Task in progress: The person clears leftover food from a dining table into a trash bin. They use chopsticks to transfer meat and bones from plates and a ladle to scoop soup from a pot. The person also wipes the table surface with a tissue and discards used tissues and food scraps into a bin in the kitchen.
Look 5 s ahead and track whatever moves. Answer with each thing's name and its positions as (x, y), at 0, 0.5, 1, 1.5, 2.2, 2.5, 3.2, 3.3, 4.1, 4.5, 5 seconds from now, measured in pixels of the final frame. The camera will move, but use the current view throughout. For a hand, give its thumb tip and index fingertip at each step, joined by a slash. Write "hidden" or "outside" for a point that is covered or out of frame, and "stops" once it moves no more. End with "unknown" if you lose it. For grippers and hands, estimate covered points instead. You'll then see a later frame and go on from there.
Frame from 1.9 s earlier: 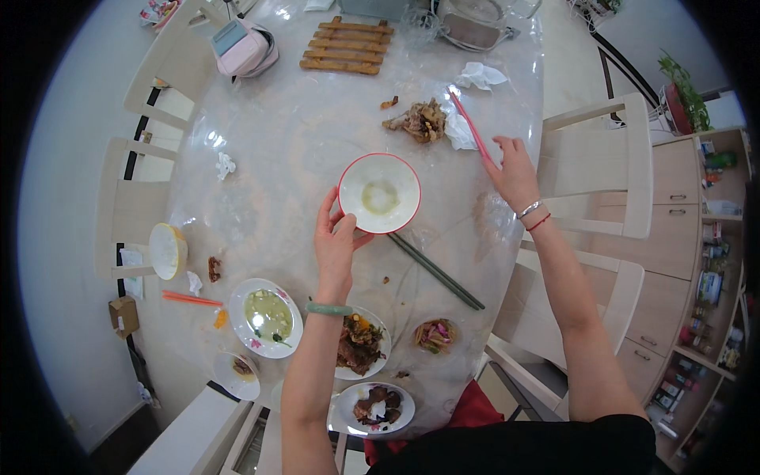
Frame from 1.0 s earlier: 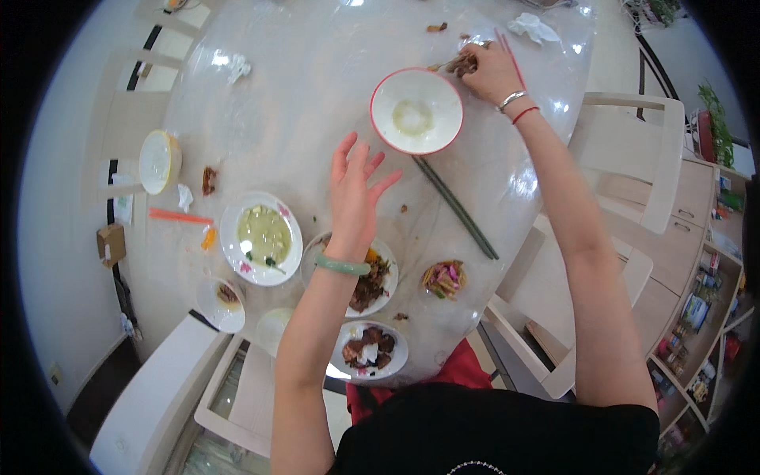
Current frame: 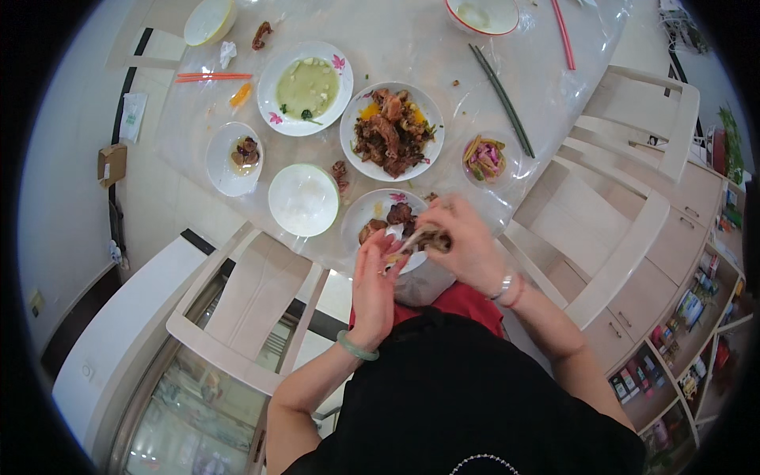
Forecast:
pair of pink chopsticks: (564, 33) (564, 33) (564, 33) (564, 33) (555, 34) (513, 96) (438, 45) (436, 34) (442, 31) stops
pair of dark green chopsticks: (502, 100) (502, 100) (502, 100) (502, 100) (502, 100) (502, 100) (441, 41) (438, 28) (455, 30) stops
pile of chewed bones: (429, 240) (375, 238) (376, 238) (392, 236) stops
left hand: (373, 246)/(384, 230) (344, 268)/(347, 250) (361, 273)/(354, 248) (443, 139)/(442, 123) (471, 47)/(455, 44) (478, 87)/(462, 82) (461, 60)/(445, 55) (448, 50)/(431, 46) (473, 32)/(453, 28) stops
right hand: (431, 243)/(426, 219) (381, 254)/(370, 236) (390, 267)/(373, 238) (515, 98)/(513, 90) (563, 67)/(571, 64) (531, 135)/(534, 125) (468, 84)/(468, 70) (459, 73)/(460, 54) outside outside (524, 1)/outside

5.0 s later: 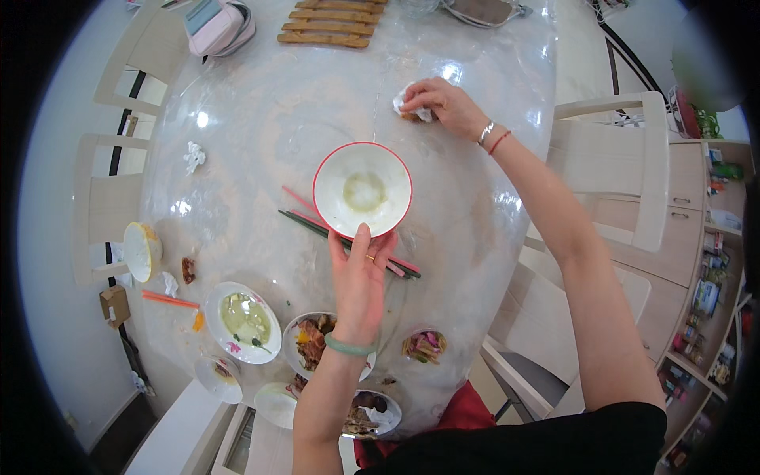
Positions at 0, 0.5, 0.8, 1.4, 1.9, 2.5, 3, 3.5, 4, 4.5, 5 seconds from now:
red-rimmed white bowl: (362, 190) (362, 188) (361, 190) (373, 163) stops
pair of pink chopsticks: (335, 228) (335, 228) (335, 228) (335, 228) (352, 231) (345, 209) (341, 201) stops
pair of dark green chopsticks: (342, 242) (342, 242) (342, 242) (342, 242) (353, 243) (349, 217) (346, 211) stops
crumpled white tissue: (410, 106) (430, 231) (411, 90) (432, 171) (417, 255) (389, 255) (432, 239) (412, 250) (402, 317) (392, 308) (401, 325)
clear tub of pickled vegetables: (424, 346) (424, 346) (424, 346) (424, 346) (424, 346) (424, 346) (424, 346) (428, 345) (369, 276) (355, 250) (355, 250)
plate of braised meat: (315, 342) (315, 342) (315, 342) (315, 342) (315, 342) (315, 342) (315, 342) (315, 342) (315, 342) (315, 342) (332, 335)
small brown bone scrap: (410, 116) (433, 251) (424, 290) (424, 290) (424, 290) (424, 290) (424, 290) (424, 290) (413, 341) (417, 344) (420, 347)
left hand: (365, 228)/(349, 209) (365, 227)/(347, 210) (360, 228)/(350, 211) (367, 206)/(366, 191) (349, 249)/(365, 232) (350, 222)/(355, 203) (377, 335)/(375, 319) (404, 342)/(403, 327) (337, 287)/(332, 269) (301, 307)/(295, 284) (299, 358)/(284, 339)
right hand: (426, 106)/(406, 109) (447, 228)/(428, 233) (428, 90)/(408, 86) (447, 193)/(429, 179) (435, 272)/(418, 262) (410, 280)/(382, 270) (452, 242)/(432, 238) (428, 257)/(409, 247) (416, 330)/(397, 324) (409, 319)/(386, 316) (410, 326)/(405, 322)

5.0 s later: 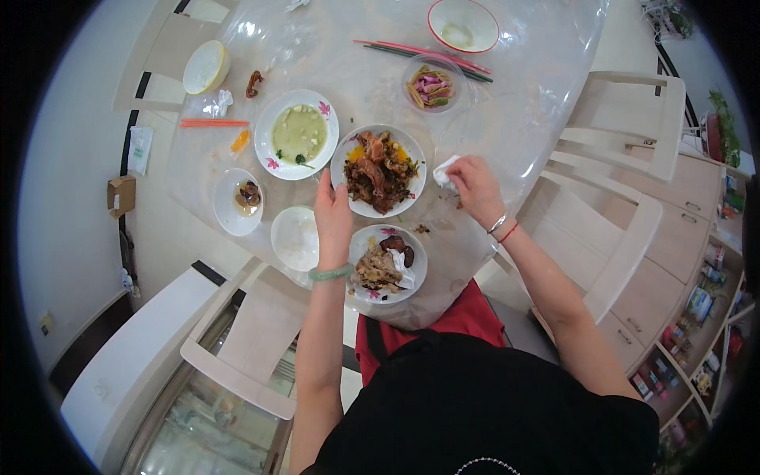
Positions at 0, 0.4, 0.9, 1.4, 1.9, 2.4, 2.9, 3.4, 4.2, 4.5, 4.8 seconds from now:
crumpled white tissue: (448, 173) (449, 168) (472, 167) stops
plate of braised meat: (379, 170) (380, 170) (399, 168) (400, 168) (400, 168) (406, 176) (402, 172) (404, 164) (421, 186) (419, 181) (430, 181)
left hand: (341, 182)/(327, 168) (343, 179)/(330, 164) (355, 173)/(351, 160) (356, 171)/(353, 157) (358, 169)/(358, 157) (355, 159)/(375, 161) (346, 169)/(376, 175) (350, 189)/(374, 175) (365, 156)/(390, 169) (358, 170)/(389, 171) (370, 178)/(406, 185)
right hand: (454, 179)/(452, 171) (465, 158)/(470, 153) (437, 137)/(439, 133) (432, 138)/(430, 132) (431, 138)/(448, 144) (439, 144)/(452, 150) (450, 165)/(457, 177) (456, 167)/(460, 183) (464, 160)/(473, 173) (468, 173)/(473, 187) (481, 164)/(486, 180)

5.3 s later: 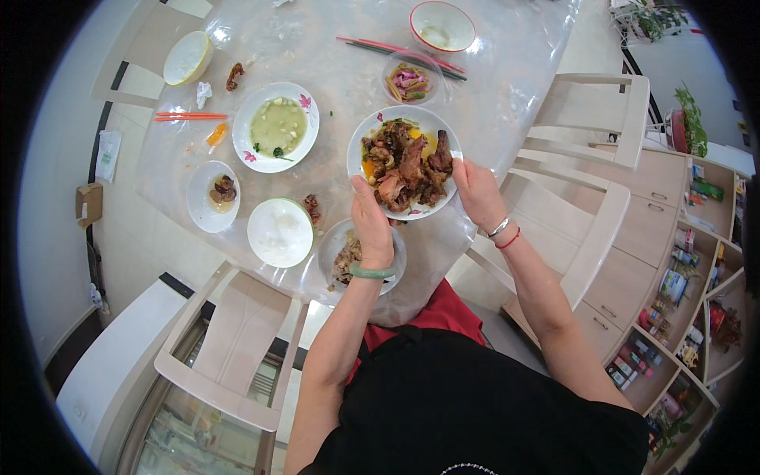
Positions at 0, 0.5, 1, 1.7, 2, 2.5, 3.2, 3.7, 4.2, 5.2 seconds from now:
crumpled white tissue: (449, 160) (449, 160) (449, 160) (449, 160) (449, 160) (449, 160) (449, 160) (449, 160) (389, 178) (410, 153)
plate of braised meat: (405, 163) (404, 160) (400, 153) (375, 133) (376, 109) (349, 7) (360, 0) stops
left hand: (353, 177)/(387, 180) (356, 178)/(390, 179) (353, 169)/(382, 174) (329, 150)/(344, 146) (324, 125)/(343, 123) (299, 23)/(316, 24) (331, 14)/(328, 11) (329, 71)/(338, 67) (376, 172)/(379, 162) (337, 197)/(341, 182)
right hand: (455, 160)/(458, 174) (459, 157)/(464, 169) (464, 152)/(468, 166) (446, 139)/(445, 142) (431, 115)/(418, 116) (388, 31)/(379, 33) (379, 23)/(373, 25) (444, 124)/(442, 112) (404, 188)/(393, 178) (419, 159)/(413, 143)

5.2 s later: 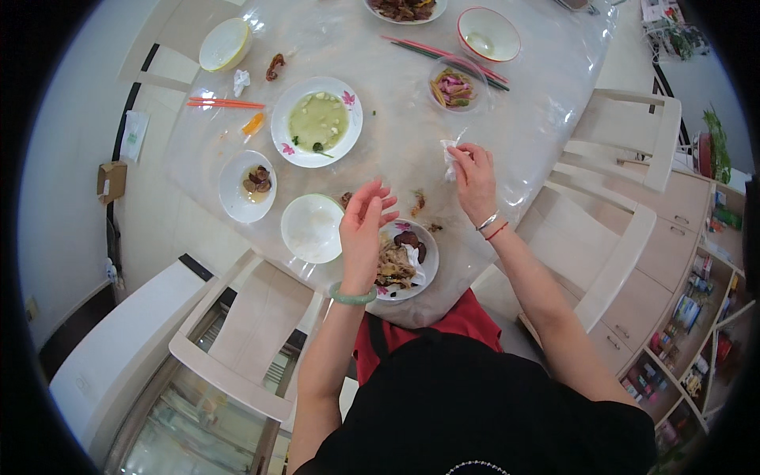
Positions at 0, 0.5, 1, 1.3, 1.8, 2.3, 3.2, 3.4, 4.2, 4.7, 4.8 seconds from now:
pile of chewed bones: (393, 264) (393, 264) (393, 264) (393, 264) (393, 264) (393, 264) (390, 265) (379, 274) (368, 282) (369, 275) (369, 276)
crumpled white tissue: (450, 159) (387, 112) (377, 175) (393, 157) (396, 170) (399, 179) (405, 194) (399, 191) (361, 197) (382, 235) (388, 232)
green-rimmed white bowl: (313, 228) (313, 228) (313, 228) (318, 227) (342, 194) (414, 146) stops
flower-patterned plate of food scraps: (398, 260) (398, 260) (398, 260) (398, 260) (398, 260) (398, 260) (394, 260) (384, 269) (373, 276) (373, 270) (373, 270)
reddish meat and bone scrap: (347, 201) (347, 201) (347, 201) (347, 201) (347, 201) (347, 201) (347, 201) (347, 201) (357, 210) (376, 241) (376, 243)
left hand: (376, 198)/(380, 183) (310, 240)/(309, 225) (291, 240)/(279, 227) (297, 241)/(287, 227) (314, 209)/(307, 193) (388, 153)/(378, 136) (361, 272)/(357, 255) (353, 279)/(350, 262) (348, 288)/(345, 271) (346, 282)/(343, 264) (347, 281)/(343, 263)
right hand: (458, 165)/(453, 149) (405, 124)/(390, 112) (405, 179)/(384, 175) (413, 175)/(396, 165) (416, 183)/(400, 174) (456, 183)/(443, 170) (419, 208)/(407, 197) (413, 199)/(399, 188) (363, 212)/(360, 203) (392, 240)/(378, 229) (399, 238)/(386, 227)

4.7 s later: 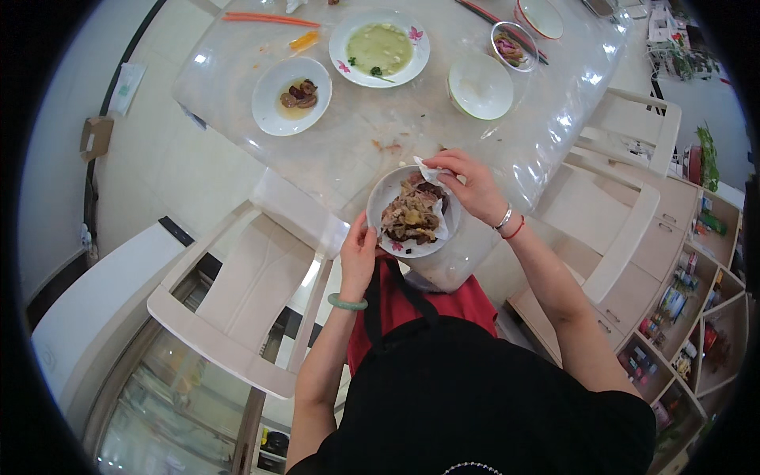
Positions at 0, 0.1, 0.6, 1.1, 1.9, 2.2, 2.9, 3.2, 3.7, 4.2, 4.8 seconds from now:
pile of chewed bones: (410, 216) (410, 216) (408, 218) (402, 215) (419, 197) (409, 196) (341, 190) (340, 191) (341, 205) (353, 328) (308, 395)
crumpled white tissue: (430, 172) (436, 171) (460, 165) (440, 150) (436, 161) (426, 150) (345, 104) (351, 108) (371, 135) (363, 253) (280, 365)
flower-patterned plate of food scraps: (413, 211) (414, 211) (413, 212) (406, 210) (422, 191) (411, 189) (347, 181) (347, 182) (346, 192) (353, 305) (308, 381)
reddish meat and bone scrap: (412, 185) (413, 187) (411, 187) (405, 185) (410, 169) (396, 166) (321, 164) (321, 165) (315, 178) (315, 313) (289, 394)
left hand: (372, 230)/(368, 211) (374, 228)/(369, 210) (375, 225)/(368, 202) (369, 232)/(360, 212) (390, 216)/(378, 195) (379, 217)/(366, 197) (319, 218)/(306, 201) (319, 220)/(307, 204) (322, 234)/(308, 218) (343, 343)/(326, 322) (325, 403)/(316, 392)
right hand: (442, 177)/(429, 163) (449, 176)/(438, 162) (463, 172)/(461, 157) (439, 152)/(434, 142) (446, 170)/(442, 165) (445, 140)/(428, 141) (331, 96)/(344, 109) (333, 96)/(339, 107) (356, 114)/(351, 133) (342, 245)/(335, 251) (269, 368)/(276, 365)

